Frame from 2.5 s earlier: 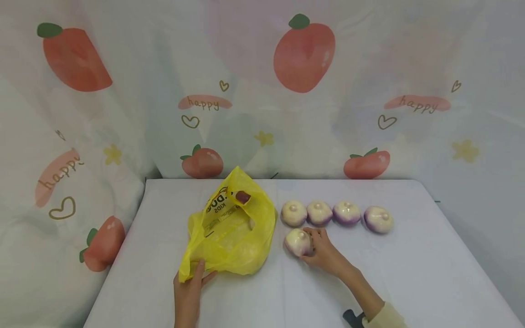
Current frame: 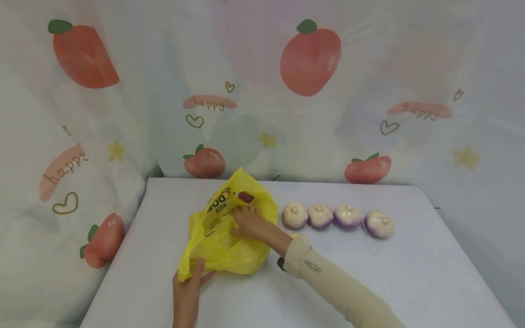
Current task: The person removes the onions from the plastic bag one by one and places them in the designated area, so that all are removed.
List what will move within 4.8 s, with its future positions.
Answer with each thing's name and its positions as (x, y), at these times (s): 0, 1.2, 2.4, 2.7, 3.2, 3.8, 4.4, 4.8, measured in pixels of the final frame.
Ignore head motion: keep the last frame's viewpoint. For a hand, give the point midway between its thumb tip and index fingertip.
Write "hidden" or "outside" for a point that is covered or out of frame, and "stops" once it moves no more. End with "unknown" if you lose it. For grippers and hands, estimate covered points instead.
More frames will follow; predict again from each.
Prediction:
white and purple onion: hidden hidden hidden (229, 210) (237, 212) (255, 219) (293, 220) (321, 224)
right hand: (242, 222) (237, 212) (239, 204) (238, 207) (248, 210) (269, 217) (308, 221) (335, 225)

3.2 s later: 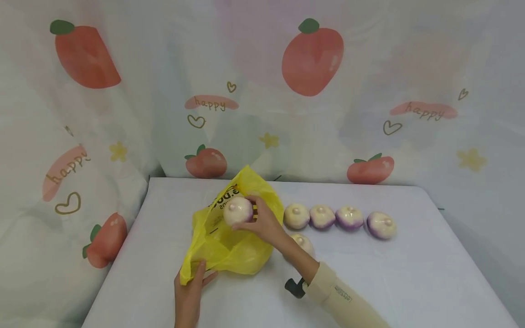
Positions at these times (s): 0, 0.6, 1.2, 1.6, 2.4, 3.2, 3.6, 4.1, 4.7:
white and purple onion: (238, 212) (255, 220) (293, 222) (322, 225) (328, 246) stops
right hand: (249, 210) (270, 218) (309, 222) (337, 226) (341, 244) (346, 243) (327, 223) (282, 208) (241, 218)

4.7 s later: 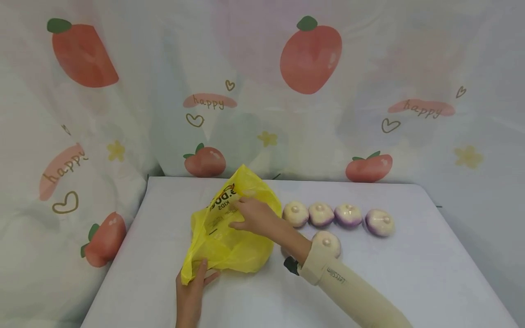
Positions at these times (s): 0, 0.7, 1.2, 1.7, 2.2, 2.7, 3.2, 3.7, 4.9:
white and purple onion: hidden hidden hidden hidden (241, 207) (246, 202) (270, 191) (301, 196) (351, 215)
left hand: (215, 253) (214, 253) (213, 253) (213, 254) (207, 253) stops
right hand: (239, 217) (253, 220) (264, 219) (256, 215) (250, 203) (257, 195) (286, 190) (316, 195) (356, 212)

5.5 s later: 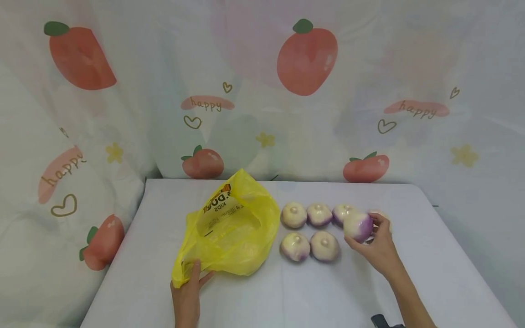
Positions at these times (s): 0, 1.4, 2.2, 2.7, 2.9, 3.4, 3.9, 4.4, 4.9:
white and purple onion: (358, 226) (360, 249) (358, 256) stops
right hand: (365, 225) (370, 246) (364, 232) (304, 203) (277, 207) (240, 234) (246, 245) (249, 251) (250, 254)

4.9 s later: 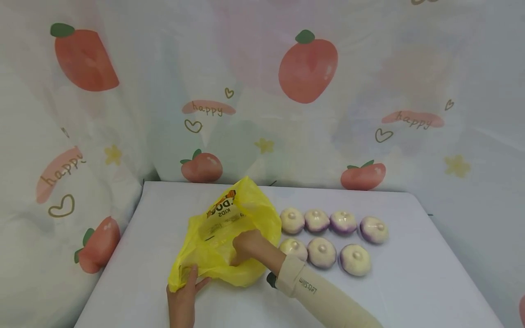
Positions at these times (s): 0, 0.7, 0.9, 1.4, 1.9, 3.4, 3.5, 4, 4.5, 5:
white and purple onion: hidden (228, 241) (230, 234) (235, 212) (264, 197) (383, 213) (388, 215) (409, 228) (407, 236) (390, 257)
right hand: (247, 259) (236, 242) (234, 228) (244, 207) (278, 193) (398, 213) (402, 216) (436, 227) (414, 233) (404, 254)

